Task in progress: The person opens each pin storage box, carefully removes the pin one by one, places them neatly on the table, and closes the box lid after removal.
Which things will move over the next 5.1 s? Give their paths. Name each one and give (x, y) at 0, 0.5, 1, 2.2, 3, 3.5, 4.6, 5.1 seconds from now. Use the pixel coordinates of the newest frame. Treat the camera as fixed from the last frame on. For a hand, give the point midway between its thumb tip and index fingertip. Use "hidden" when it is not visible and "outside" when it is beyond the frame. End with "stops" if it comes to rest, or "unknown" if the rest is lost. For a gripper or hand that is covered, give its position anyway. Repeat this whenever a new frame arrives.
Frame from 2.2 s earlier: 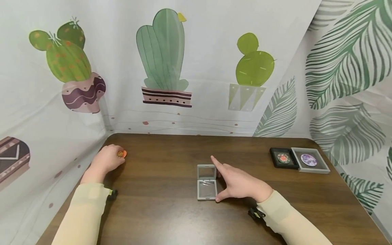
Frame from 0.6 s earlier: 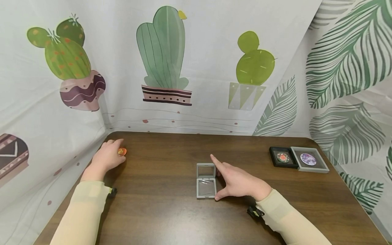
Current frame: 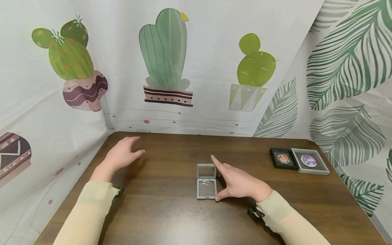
left hand: (138, 144) (155, 148) (172, 156) (195, 175) (197, 179) stops
right hand: (209, 176) (209, 176) (209, 176) (209, 176) (209, 176) (209, 176) (207, 166) (208, 165)

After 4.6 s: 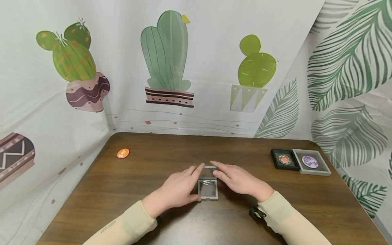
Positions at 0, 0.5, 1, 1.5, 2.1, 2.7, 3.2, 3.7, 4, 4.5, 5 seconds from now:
left hand: (199, 180) (198, 181) (198, 181) (198, 181) (197, 182) (198, 186) stops
right hand: (208, 166) (209, 166) (209, 170) (208, 179) (208, 184) (208, 185) stops

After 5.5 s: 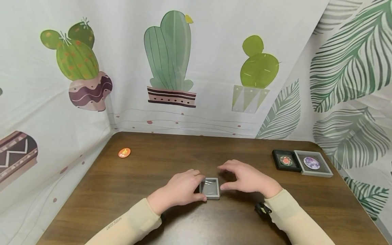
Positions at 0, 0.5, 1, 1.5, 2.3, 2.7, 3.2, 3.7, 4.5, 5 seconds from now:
small gray pin box: (209, 189) (210, 188) (210, 188) (210, 188) (209, 189) (209, 188) (210, 189) (209, 188) (195, 185) (178, 167)
left hand: (201, 189) (201, 189) (201, 189) (200, 189) (201, 189) (200, 189) (200, 189) (200, 189) (186, 186) (170, 168)
right hand: (216, 176) (236, 156) (253, 150) (263, 149) (269, 151) stops

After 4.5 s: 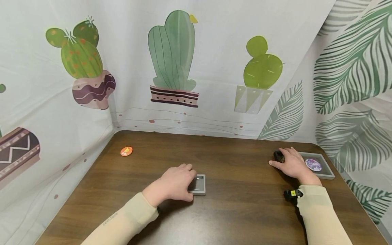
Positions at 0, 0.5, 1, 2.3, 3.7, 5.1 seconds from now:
small gray pin box: (197, 184) (180, 167) (162, 156) (146, 153) (141, 152) (138, 152)
black box with red floral pin: (279, 157) (279, 157) (279, 157) (279, 157) (279, 157) (288, 159)
left hand: (187, 186) (172, 167) (154, 157) (139, 152) (134, 151) (192, 155)

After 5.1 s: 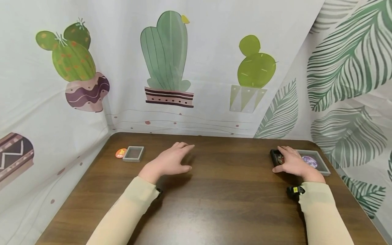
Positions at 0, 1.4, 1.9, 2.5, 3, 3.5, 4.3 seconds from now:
black box with red floral pin: (279, 158) (273, 158) (255, 161) (237, 168) (229, 174) (221, 180) (213, 186)
left hand: (188, 156) (215, 166) (216, 166) (214, 167) (204, 170) (199, 175) (196, 180)
right hand: (270, 157) (264, 156) (247, 159) (230, 166) (222, 174) (216, 183) (209, 190)

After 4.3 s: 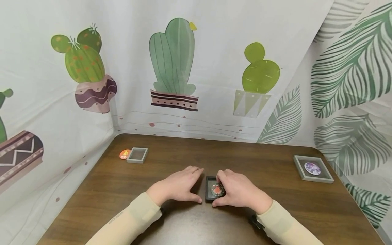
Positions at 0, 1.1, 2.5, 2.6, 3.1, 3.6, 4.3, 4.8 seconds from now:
black box with red floral pin: (216, 189) (216, 190) (215, 192) (215, 192) (212, 193) stops
left hand: (199, 183) (199, 184) (200, 188) (200, 188) (201, 192) (200, 193) (198, 195) (197, 196)

